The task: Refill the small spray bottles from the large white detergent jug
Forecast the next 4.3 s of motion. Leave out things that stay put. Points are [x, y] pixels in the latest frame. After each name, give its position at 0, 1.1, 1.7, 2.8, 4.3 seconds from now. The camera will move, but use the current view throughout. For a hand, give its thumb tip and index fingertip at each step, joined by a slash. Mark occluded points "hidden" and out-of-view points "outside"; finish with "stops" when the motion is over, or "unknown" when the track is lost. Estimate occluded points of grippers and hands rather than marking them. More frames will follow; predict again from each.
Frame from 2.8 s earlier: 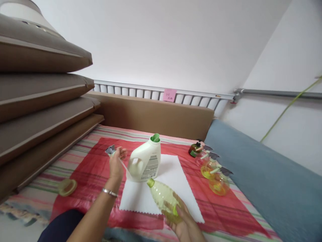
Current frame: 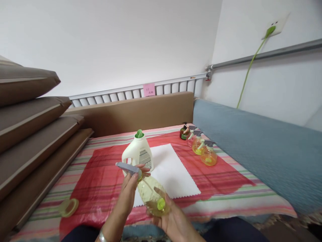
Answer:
left hand: [137, 172]/[143, 166] [133, 171]/[141, 173] [131, 169]/[141, 173] [134, 169]/[143, 174] [136, 172]/[144, 175]
right hand: [165, 191]/[154, 187] [162, 199]/[159, 188] [163, 193]/[150, 198] [164, 189]/[144, 210] [162, 189]/[145, 208]

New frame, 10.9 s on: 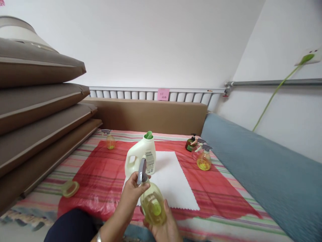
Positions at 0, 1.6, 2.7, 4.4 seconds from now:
yellow translucent spray bottle: [153, 205] [152, 207] [151, 200] [210, 188]
grey trigger spray head with tube: [142, 172] [134, 166] [120, 157] [134, 139]
large white detergent jug: [142, 156] [142, 156] [142, 156] [151, 154]
left hand: [148, 183]/[147, 174] [141, 173]/[142, 167] [134, 159]/[134, 157] [140, 139]/[144, 142]
right hand: [164, 199]/[151, 197] [162, 202]/[150, 200] [162, 197]/[152, 192] [226, 189]/[215, 183]

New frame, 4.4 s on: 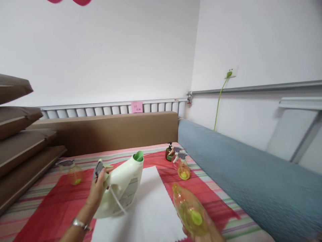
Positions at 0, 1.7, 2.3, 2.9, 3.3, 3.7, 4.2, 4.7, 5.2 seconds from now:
yellow translucent spray bottle: [190, 211] [166, 167] [150, 178] [162, 166] [170, 183] [164, 228] [142, 233] [133, 239] outside
grey trigger spray head with tube: [99, 170] [115, 172] [118, 173] [110, 174] [86, 178] [83, 183] [67, 190] [63, 201] [82, 213]
large white detergent jug: [121, 186] [121, 200] [124, 201] [119, 202] [105, 203] [109, 191] [114, 187] stops
left hand: [106, 169]/[114, 169] [119, 174]/[121, 177] [124, 174]/[127, 180] [115, 177]/[119, 180] [92, 177]/[101, 181] [89, 179]/[99, 181] [73, 186]/[87, 183] [72, 199]/[89, 190] [92, 214]/[109, 211]
right hand: [204, 209]/[194, 202] [165, 172]/[166, 158] [157, 183]/[145, 173] [159, 169]/[160, 153] [175, 175]/[174, 166] [172, 220]/[168, 212] [150, 224]/[152, 215] [141, 230]/[144, 218] [133, 231]/[125, 225]

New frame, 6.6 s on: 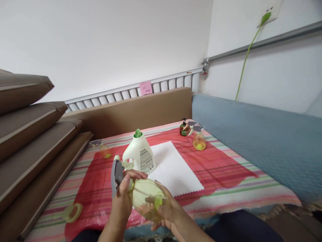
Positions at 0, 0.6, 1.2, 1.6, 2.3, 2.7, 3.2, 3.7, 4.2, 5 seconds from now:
yellow translucent spray bottle: [149, 199] [148, 204] [149, 206] [146, 207] [146, 208] [143, 209] [138, 209] [142, 219] [142, 217] [135, 207]
grey trigger spray head with tube: [118, 173] [116, 172] [118, 171] [119, 174] [116, 176] [111, 177] [105, 179] [110, 178] [109, 178] [100, 179]
left hand: [130, 174]/[139, 181] [127, 174]/[136, 181] [128, 174]/[138, 182] [129, 176]/[137, 185] [127, 178]/[135, 187] [122, 179]/[130, 187] [116, 179]/[125, 187] [120, 181]/[129, 190] [121, 181]/[130, 190] [111, 175]/[119, 181]
right hand: [159, 205]/[153, 183] [164, 190]/[141, 207] [161, 187]/[137, 209] [160, 205]/[145, 197] [161, 191]/[139, 221] [157, 191]/[134, 225] [154, 190]/[133, 210] [154, 190]/[130, 210] [152, 196]/[131, 213] [152, 200]/[140, 194]

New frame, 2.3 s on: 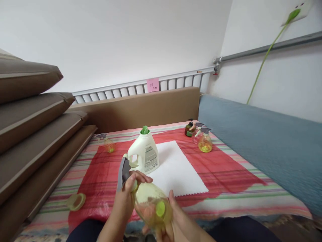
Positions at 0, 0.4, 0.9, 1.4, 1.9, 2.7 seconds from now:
yellow translucent spray bottle: [152, 204] [148, 205] [144, 204] [148, 215] [148, 213] [141, 203]
grey trigger spray head with tube: [124, 171] [120, 171] [113, 172] [118, 172] [117, 172] [109, 172]
left hand: [136, 173]/[143, 183] [131, 174]/[139, 183] [124, 173]/[133, 183] [128, 176]/[137, 186] [129, 176]/[139, 186] [119, 169]/[127, 176]
right hand: [168, 189]/[144, 216] [163, 189]/[139, 219] [160, 188]/[139, 206] [160, 188]/[136, 205] [159, 194]/[137, 208] [159, 197]/[146, 190]

